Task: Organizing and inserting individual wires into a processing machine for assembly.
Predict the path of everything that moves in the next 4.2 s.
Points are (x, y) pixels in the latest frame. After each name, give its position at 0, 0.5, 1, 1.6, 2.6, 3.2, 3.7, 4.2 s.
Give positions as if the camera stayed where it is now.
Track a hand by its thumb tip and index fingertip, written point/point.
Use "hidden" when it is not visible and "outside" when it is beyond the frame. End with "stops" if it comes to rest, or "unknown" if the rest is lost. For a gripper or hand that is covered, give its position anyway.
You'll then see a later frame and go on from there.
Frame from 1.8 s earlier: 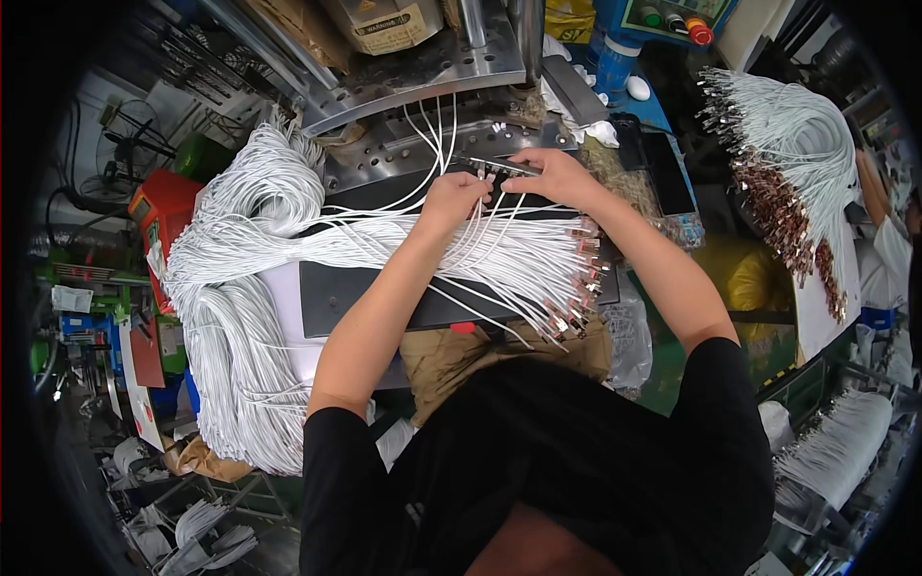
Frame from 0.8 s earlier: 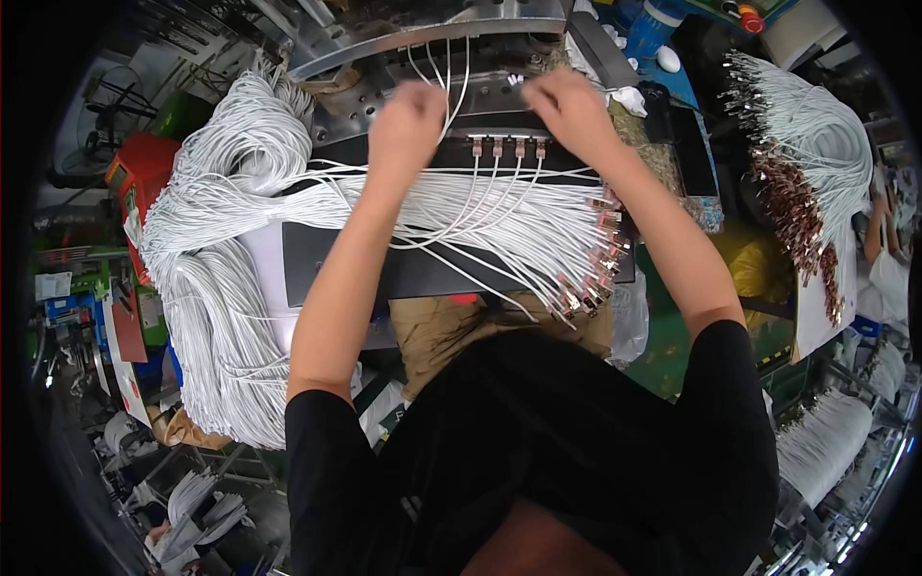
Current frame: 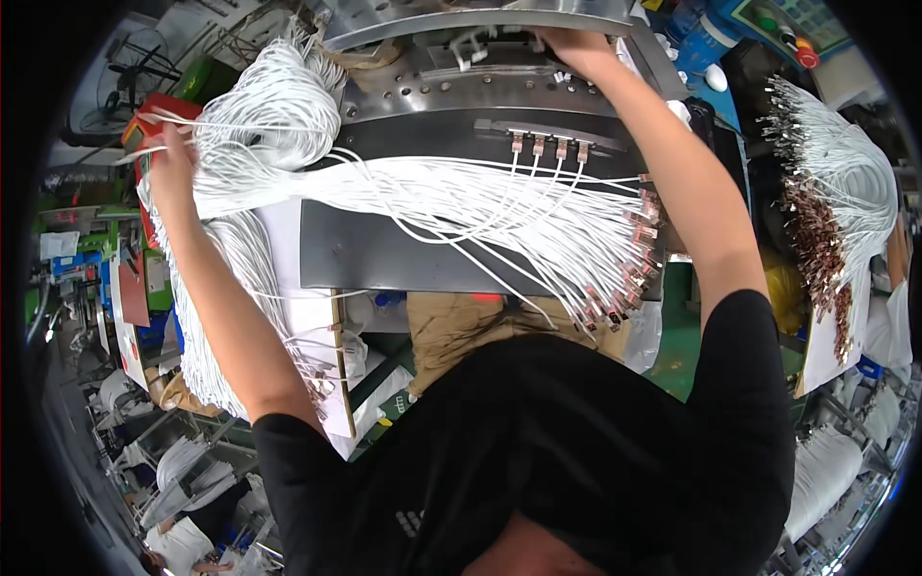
white plastic molding runner: (483, 46) (538, 110) (538, 110) (538, 110) (538, 110) (538, 110) (538, 110) (606, 130)
bunch of four white cables: (536, 190) (536, 174) (484, 46) (486, 84) stops
left hand: (176, 119)/(194, 146) (550, 204)/(545, 192) (515, 87)/(496, 90) (473, 58)/(466, 29) (383, 287)/(398, 293) (378, 268)/(391, 280) (428, 289)/(448, 299) (510, 155)/(513, 124)
right hand: (525, 15)/(538, 10) (586, 140)/(584, 123) (519, 10)/(518, 5) (486, 62)/(491, 31) (591, 304)/(592, 296) (600, 278)/(603, 259) (692, 289)/(671, 308) (693, 154)/(674, 166)

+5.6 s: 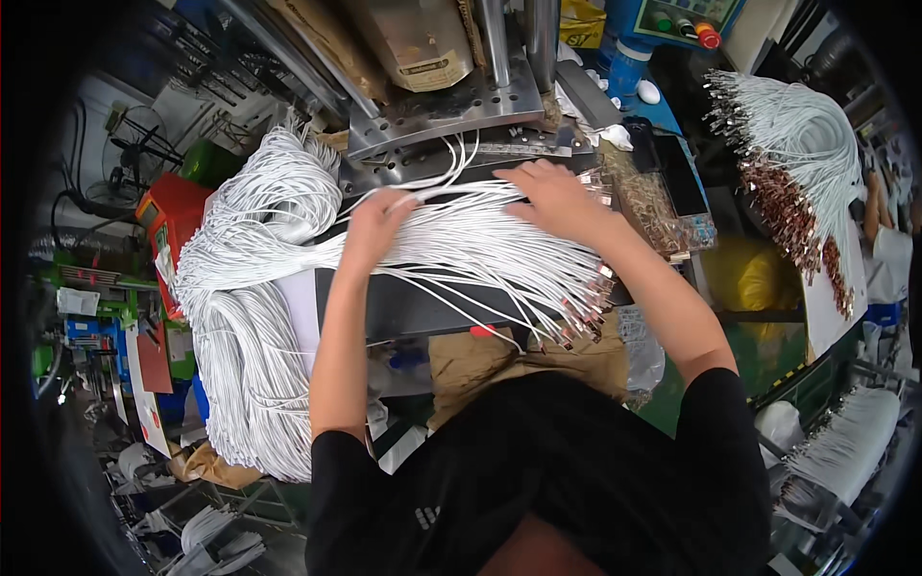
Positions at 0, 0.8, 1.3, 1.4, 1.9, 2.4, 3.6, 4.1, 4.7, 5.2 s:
metal connector holder bar: (514, 148) (514, 148) (514, 148) (514, 148) (514, 148) (514, 148) (518, 160) (518, 161) (520, 169) (526, 174)
bunch of four white cables: (458, 192) (451, 198) (449, 196) (451, 221) (498, 237) (474, 201) (517, 198) (504, 205) (515, 210) (516, 215)
left hand: (409, 202)/(408, 206) (436, 221)/(426, 216) (418, 213)/(407, 208) (445, 217)/(435, 215) (509, 243)/(522, 260) (483, 167)/(493, 170) (532, 188)/(527, 197) (521, 180)/(522, 193) (528, 184)/(529, 199) (519, 179)/(520, 192)
right hand: (529, 195)/(518, 179) (498, 197)/(497, 188) (522, 200)/(524, 189) (494, 204)/(498, 197) (531, 182)/(526, 178) (535, 206)/(538, 192) (545, 160)/(529, 159) (538, 174)/(532, 165) (535, 181)/(526, 171) (536, 192)/(533, 178)

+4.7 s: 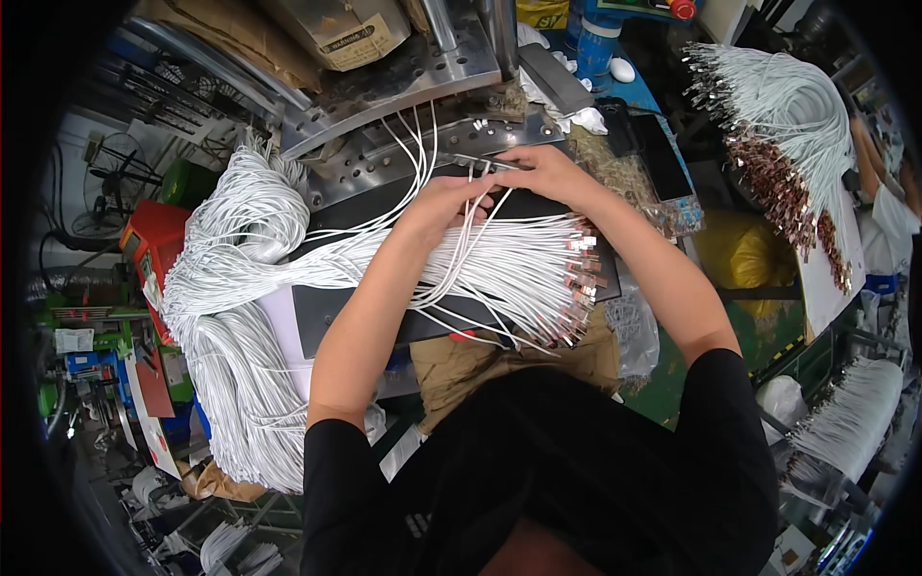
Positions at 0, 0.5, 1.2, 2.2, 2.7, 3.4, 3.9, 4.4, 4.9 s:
metal connector holder bar: (487, 163) (493, 168) (497, 165) (472, 188) (472, 188) hidden hidden hidden hidden
bunch of four white cables: (419, 148) (419, 148) (419, 148) (382, 137) hidden hidden hidden hidden hidden
bunch of four white cables: (475, 216) (477, 221) (479, 228) (467, 243) (467, 243) (392, 141) (405, 161) (416, 176) (400, 165)
left hand: (493, 182)/(496, 197) (483, 177)/(487, 189) (471, 184)/(478, 199) (351, 181)/(364, 170) (457, 265)/(452, 255) (431, 155)/(419, 168) (396, 143)/(388, 133) (408, 136)/(391, 110) (384, 146)/(372, 133)
right hand: (501, 177)/(493, 165) (502, 189)/(501, 173) (513, 187)/(509, 173) (431, 71)/(432, 67) (494, 151)/(492, 133) (427, 67)/(431, 68) (410, 125)/(406, 107) (406, 139)/(412, 107) (430, 138)/(432, 115)

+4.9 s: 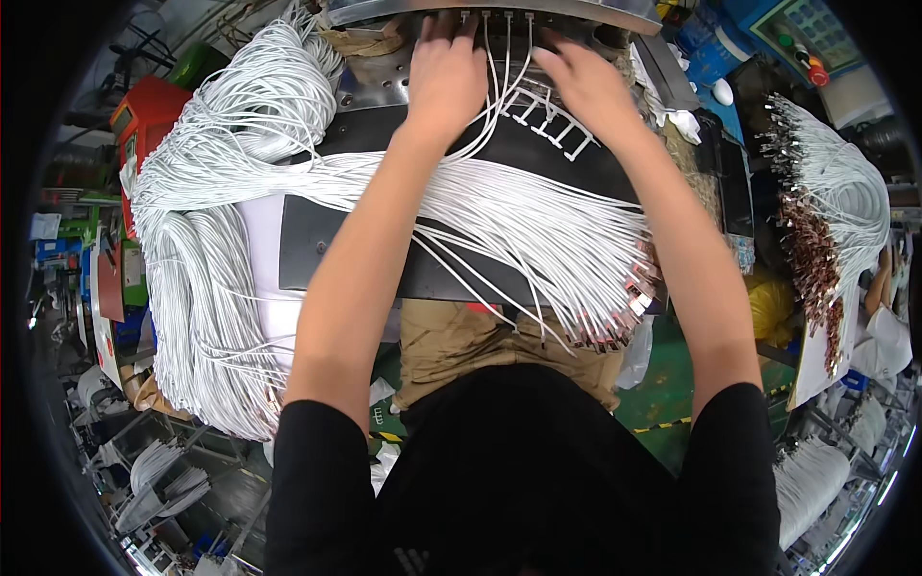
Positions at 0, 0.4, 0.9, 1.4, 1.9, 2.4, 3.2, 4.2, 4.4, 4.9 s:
white plastic molding runner: (550, 121) (550, 121) (550, 121) (550, 121) (550, 121) (550, 121) (572, 126) hidden hidden hidden
bunch of four white cables: (501, 69) (531, 63) stops
bunch of four white cables: hidden hidden hidden hidden hidden hidden hidden (641, 203) (603, 73) (563, 155)
left hand: (483, 43)/(471, 22) (382, 296)/(403, 306) (378, 286)/(389, 285) (397, 302)/(422, 311) (527, 294)/(532, 322) (377, 301)/(393, 317) (613, 228)/(610, 195) (620, 181)/(587, 188) (537, 93)/(526, 103) (486, 143)/(475, 140)
right hand: (543, 58)/(549, 35) (626, 335)/(629, 325) (613, 322)/(627, 285) (637, 327)/(626, 323) (786, 203)/(760, 218) (611, 316)/(618, 288) (618, 164)/(613, 155) (682, 219)/(715, 167) (668, 143)/(679, 64) (665, 171)/(658, 155)

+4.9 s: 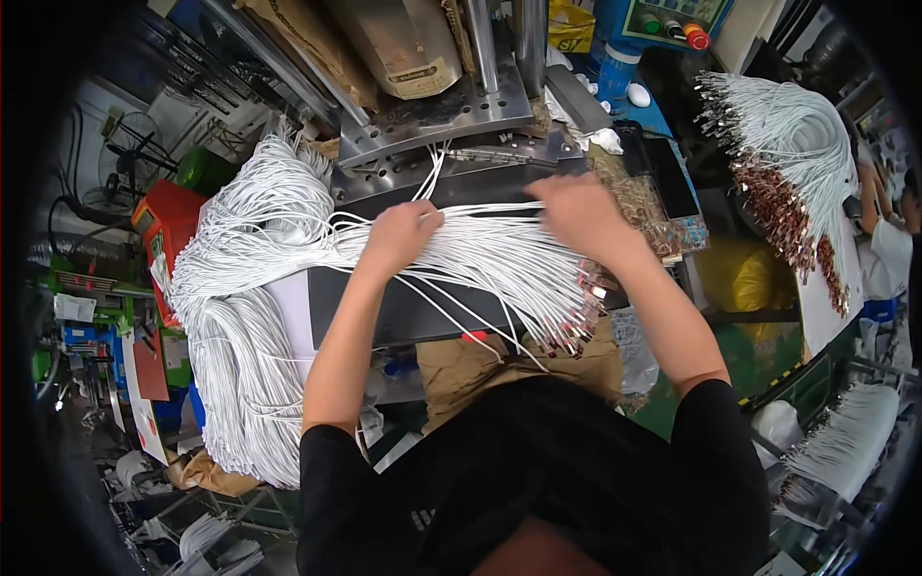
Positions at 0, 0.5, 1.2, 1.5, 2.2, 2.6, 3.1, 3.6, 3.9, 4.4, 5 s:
metal connector holder bar: (490, 156) (490, 156) (490, 156) (491, 157) (505, 163) (502, 163) (500, 162) (508, 164) (523, 156) (522, 176) (525, 173)
bunch of four white cables: (487, 210) (473, 185) (476, 210) (471, 206) (505, 208) (503, 214) (504, 217) (507, 224) (513, 218) (509, 227) (499, 227)
left hand: (435, 217)/(429, 216) (433, 182)/(418, 196) (498, 185)/(510, 194) (491, 176)/(498, 180) (524, 196)/(522, 200) (525, 194)/(522, 202) (525, 194)/(524, 199) (523, 198)/(520, 204) (512, 190)/(514, 200) (519, 185)/(516, 199) (488, 198)/(489, 216)
right hand: (562, 196)/(555, 186) (518, 196)/(512, 183) (516, 181)/(509, 183) (520, 174)/(524, 157) (539, 169)/(527, 170) (535, 165)/(521, 170) (534, 169)/(526, 168) (534, 183)/(530, 176) (536, 178)/(536, 174) (532, 201)/(529, 187) (534, 192)/(534, 184)

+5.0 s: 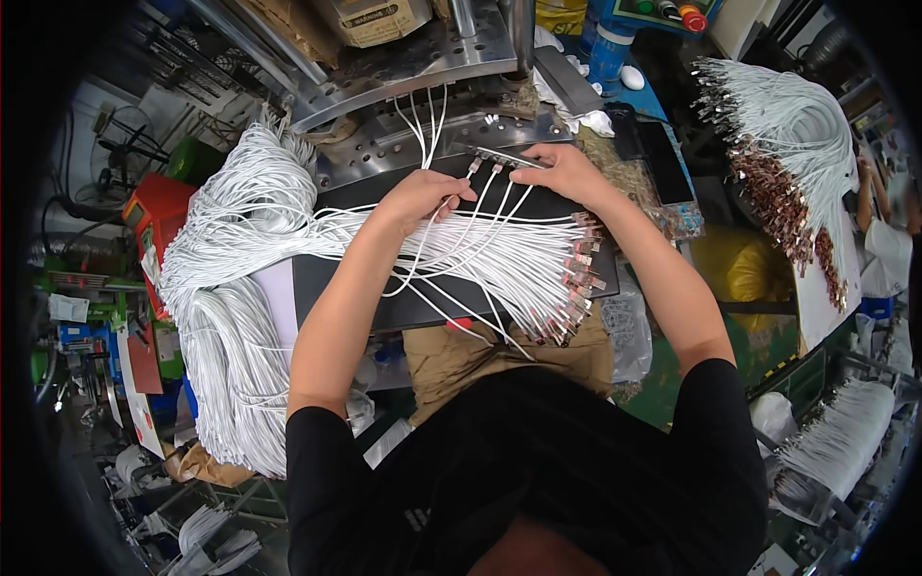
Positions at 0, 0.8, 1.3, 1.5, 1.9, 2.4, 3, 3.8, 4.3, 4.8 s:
metal connector holder bar: (504, 157) (487, 171) (481, 182) (481, 182) (481, 182) (459, 183) hidden hidden hidden hidden
white plastic molding runner: hidden hidden hidden hidden (427, 131) (451, 185) stops
bunch of four white cables: (426, 131) (426, 131) (418, 127) (401, 131) (181, 194) hidden hidden hidden hidden hidden
bunch of four white cables: (475, 213) (478, 225) (476, 232) (476, 232) (476, 232) (459, 215) (408, 122) (425, 153) (392, 178) (392, 178)
left hand: (467, 183)/(469, 202) (471, 190)/(464, 208) (438, 134)/(456, 150) (417, 135)/(433, 153) (178, 198)/(190, 213) (482, 242)/(478, 233) (440, 135)/(431, 145) (410, 120)/(399, 96) (385, 349)/(404, 362) (368, 364)/(385, 368)
right hand: (515, 176)/(516, 169) (513, 197)/(513, 179) (457, 65)/(463, 60) (440, 63)/(449, 59) (442, 102)/(448, 88) (515, 186)/(509, 170) (444, 76)/(447, 73) (434, 122)/(441, 101) (604, 300)/(598, 304) (609, 356)/(608, 329)

